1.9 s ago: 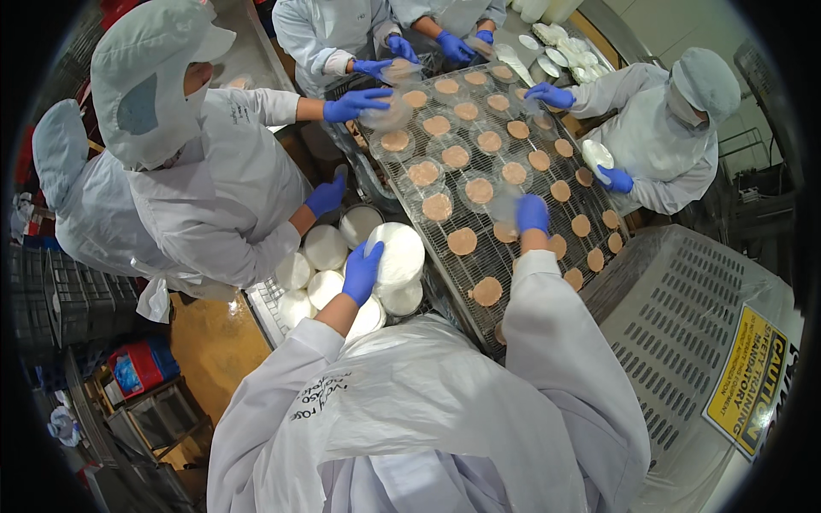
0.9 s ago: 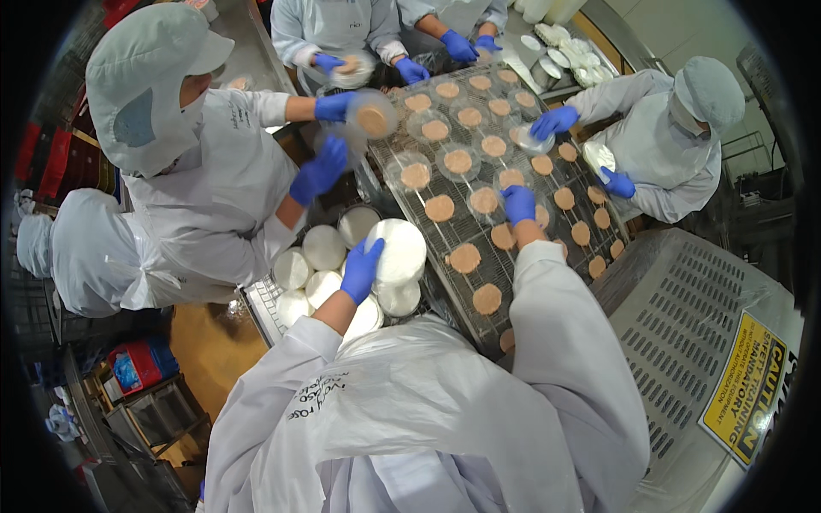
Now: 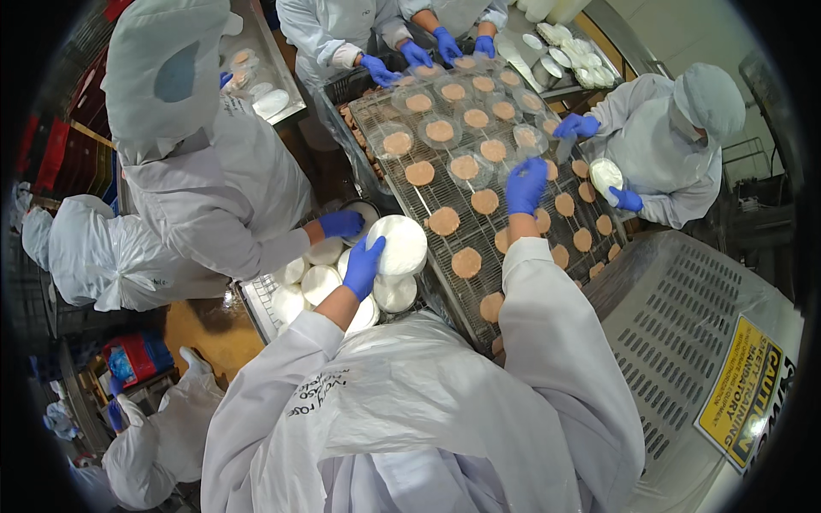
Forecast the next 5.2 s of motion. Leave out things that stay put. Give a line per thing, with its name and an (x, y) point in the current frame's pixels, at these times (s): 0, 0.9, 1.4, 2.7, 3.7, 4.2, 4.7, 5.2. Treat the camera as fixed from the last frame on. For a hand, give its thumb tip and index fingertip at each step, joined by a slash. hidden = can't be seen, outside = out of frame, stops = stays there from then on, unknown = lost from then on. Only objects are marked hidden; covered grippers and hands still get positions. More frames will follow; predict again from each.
stack of round white plastic sheets: (398, 245) (416, 243) (425, 242) (422, 242) (433, 249) (444, 255) (437, 264) (445, 263)
left hand: (384, 238)/(384, 231) (409, 238)/(406, 232) (409, 231)/(408, 225) (407, 237)/(406, 230) (420, 249)/(418, 240) (430, 250)/(428, 243) (420, 258)/(419, 252) (431, 257)/(429, 252)
right hand: (503, 176)/(514, 172) (525, 205)/(526, 193) (466, 196)/(468, 190) (485, 221)/(486, 209) (535, 226)/(534, 215) (486, 207)/(486, 210) (558, 231)/(563, 222) (567, 242)/(573, 223)

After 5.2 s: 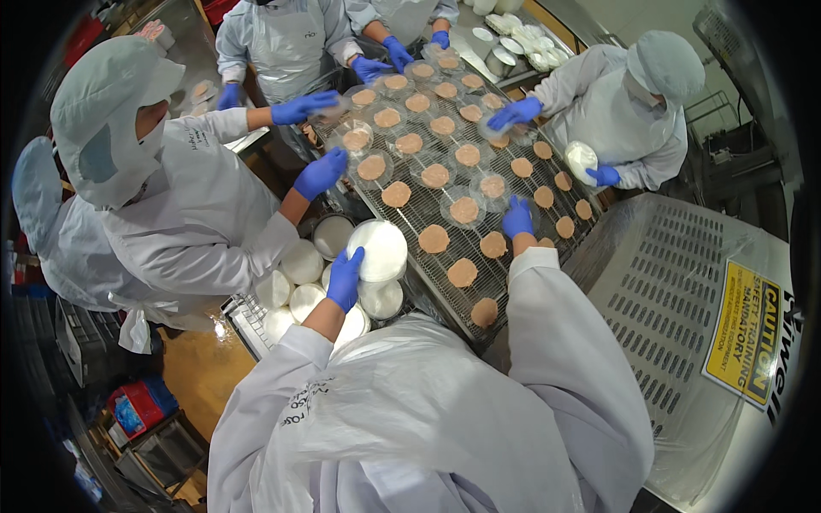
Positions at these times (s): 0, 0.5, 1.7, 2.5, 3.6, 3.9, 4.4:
stack of round white plastic sheets: (377, 251) (366, 254) (388, 261) (386, 253) (369, 248) (355, 248) (368, 220)
left hand: (361, 248)/(362, 244) (351, 257)/(350, 248) (371, 259)/(371, 252) (370, 247)/(370, 242) (355, 242)/(357, 240) (340, 241)/(343, 241) (356, 217)/(353, 214)
right hand: (509, 212)/(512, 193) (404, 229)/(411, 225) (428, 216)/(430, 208) (429, 203)/(430, 201) (479, 206)/(478, 199) (445, 160)/(443, 158) (393, 166)/(392, 155)

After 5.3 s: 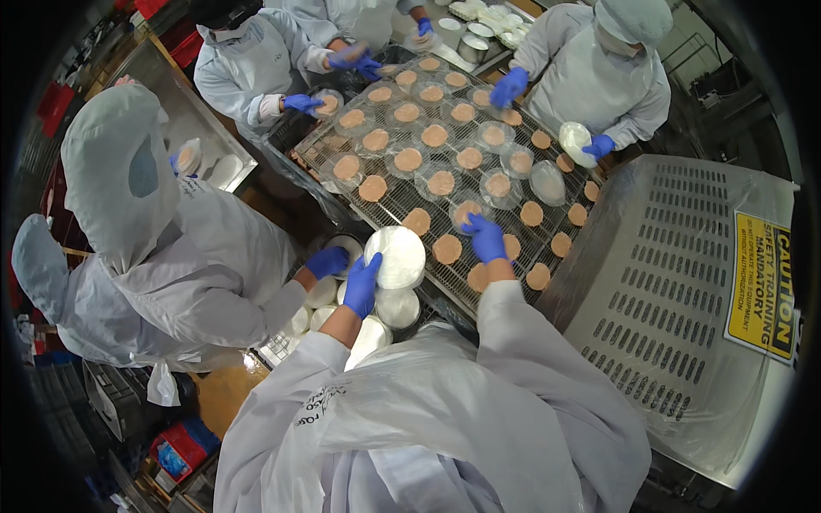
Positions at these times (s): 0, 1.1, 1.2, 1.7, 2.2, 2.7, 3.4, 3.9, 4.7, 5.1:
stack of round white plastic sheets: (395, 258) (383, 279) (378, 282) (401, 289) (401, 276) (409, 261) (405, 263) (398, 267) (398, 306) (409, 304)
clear round plastic sheet: hidden (431, 241) (452, 220) hidden hidden hidden hidden hidden hidden hidden
left hand: (380, 253)/(383, 248) (369, 274)/(369, 270) (363, 276)/(363, 271) (387, 276)/(390, 269) (387, 272)/(388, 266) (393, 258)/(394, 253) (389, 261)/(390, 258) (383, 270)/(383, 261) (383, 302)/(384, 295) (395, 302)/(395, 295)
right hand: (476, 223)/(477, 215) (445, 227)/(441, 225) (454, 226)/(450, 219) (418, 268)/(425, 254) (484, 213)/(482, 202) (473, 206)/(476, 202) (518, 236)/(527, 219) (477, 245)/(479, 244) (473, 308)/(472, 294) (500, 198)/(506, 194)

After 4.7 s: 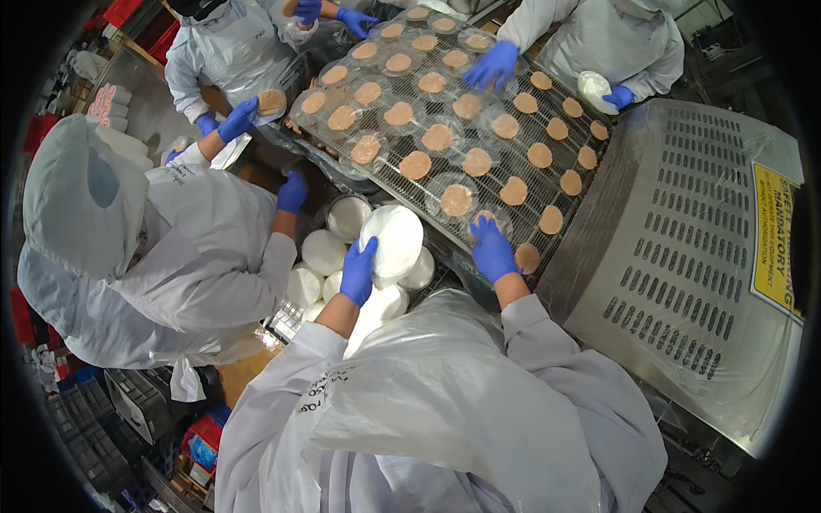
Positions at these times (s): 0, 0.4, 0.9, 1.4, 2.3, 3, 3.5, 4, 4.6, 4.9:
stack of round white plastic sheets: (391, 242) (403, 239) (432, 233) (447, 239) (456, 281) (479, 286) (483, 293) (493, 298) (504, 314) (507, 317)
clear round plastic sheet: hidden hidden hidden hidden hidden hidden hidden hidden (514, 294) (544, 260)
left hand: (374, 239)/(377, 233) (387, 238)/(389, 232) (415, 233)/(414, 226) (431, 245)/(428, 238) (445, 284)/(439, 274) (466, 288)/(459, 279) (474, 298)/(468, 288) (486, 304)/(477, 294) (497, 313)/(490, 304) (500, 318)/(494, 309)
right hand: (471, 238)/(470, 222) (486, 119)/(492, 115) (461, 193)/(458, 178) (530, 143)/(529, 137) (563, 204)/(565, 190) (505, 246)/(501, 240) (578, 219)/(578, 208) (562, 200)/(560, 187) (524, 291)/(522, 286) (546, 270)/(542, 258)

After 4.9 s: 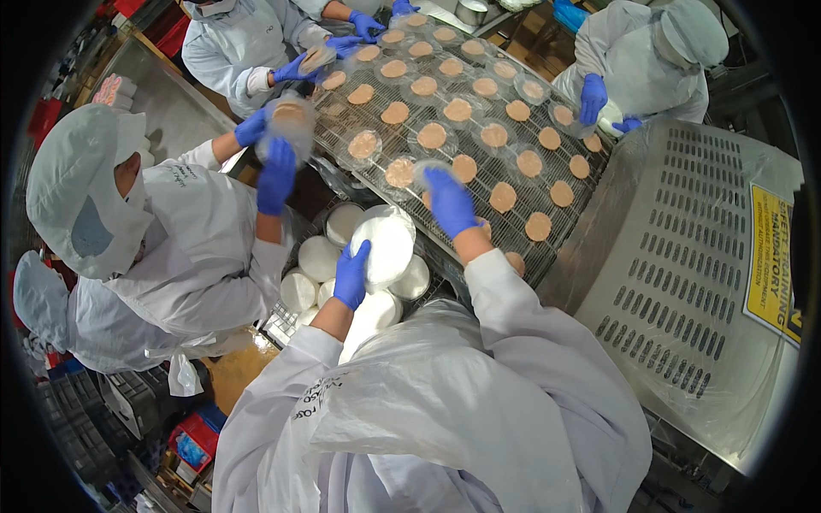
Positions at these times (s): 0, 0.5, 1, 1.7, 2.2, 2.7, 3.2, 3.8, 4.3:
stack of round white plastic sheets: (384, 248) (396, 261) (409, 266) (451, 274) (449, 284) (480, 297) (496, 298) (511, 321) (528, 321)
left hand: (367, 244)/(369, 237) (382, 262)/(382, 254) (397, 267)/(391, 256) (437, 271)/(435, 263) (436, 281)/(432, 271) (470, 294)/(465, 284) (488, 299)/(479, 286) (504, 321)/(498, 309) (521, 321)/(515, 309)
right hand: (438, 190)/(429, 173) (489, 210)/(491, 198) (459, 177)/(453, 160) (481, 239)/(474, 233) (528, 206)/(521, 195) (534, 223)/(530, 219) (530, 259)/(522, 257) (596, 242)/(597, 231) (540, 284)/(537, 278)

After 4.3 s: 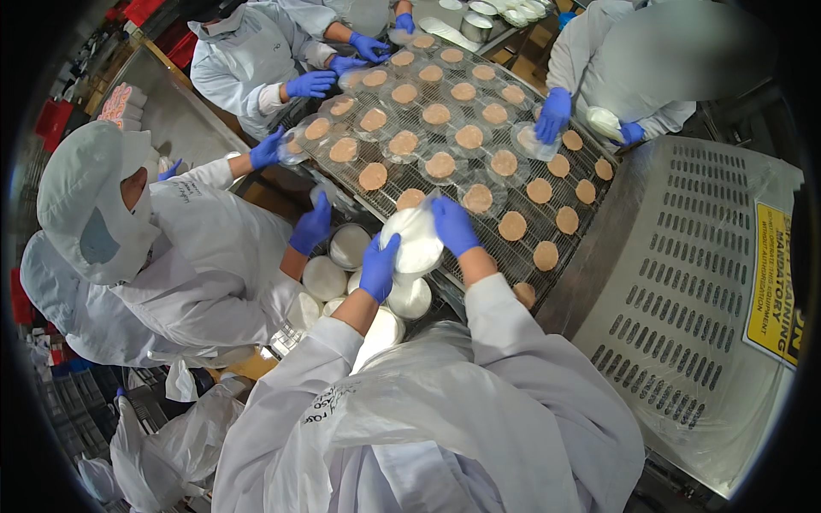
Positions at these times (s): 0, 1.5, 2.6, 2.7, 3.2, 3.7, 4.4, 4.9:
stack of round white plastic sheets: (410, 242) (427, 288) (477, 311) (477, 316) (488, 325) (463, 337) (490, 308) (492, 305)
left hand: (397, 236)/(397, 229) (414, 285)/(412, 275) (462, 313)/(459, 301) (468, 313)/(466, 302) (473, 330)/(469, 319) (452, 340)/(447, 332) (481, 302)/(478, 296) (483, 305)/(479, 297)
right hand: (431, 205)/(431, 203) (512, 223)/(511, 212) (497, 296)/(497, 284) (487, 291)/(491, 283) (530, 287)/(522, 272) (596, 242)/(595, 239) (518, 277)/(514, 265) (567, 245)/(567, 237)

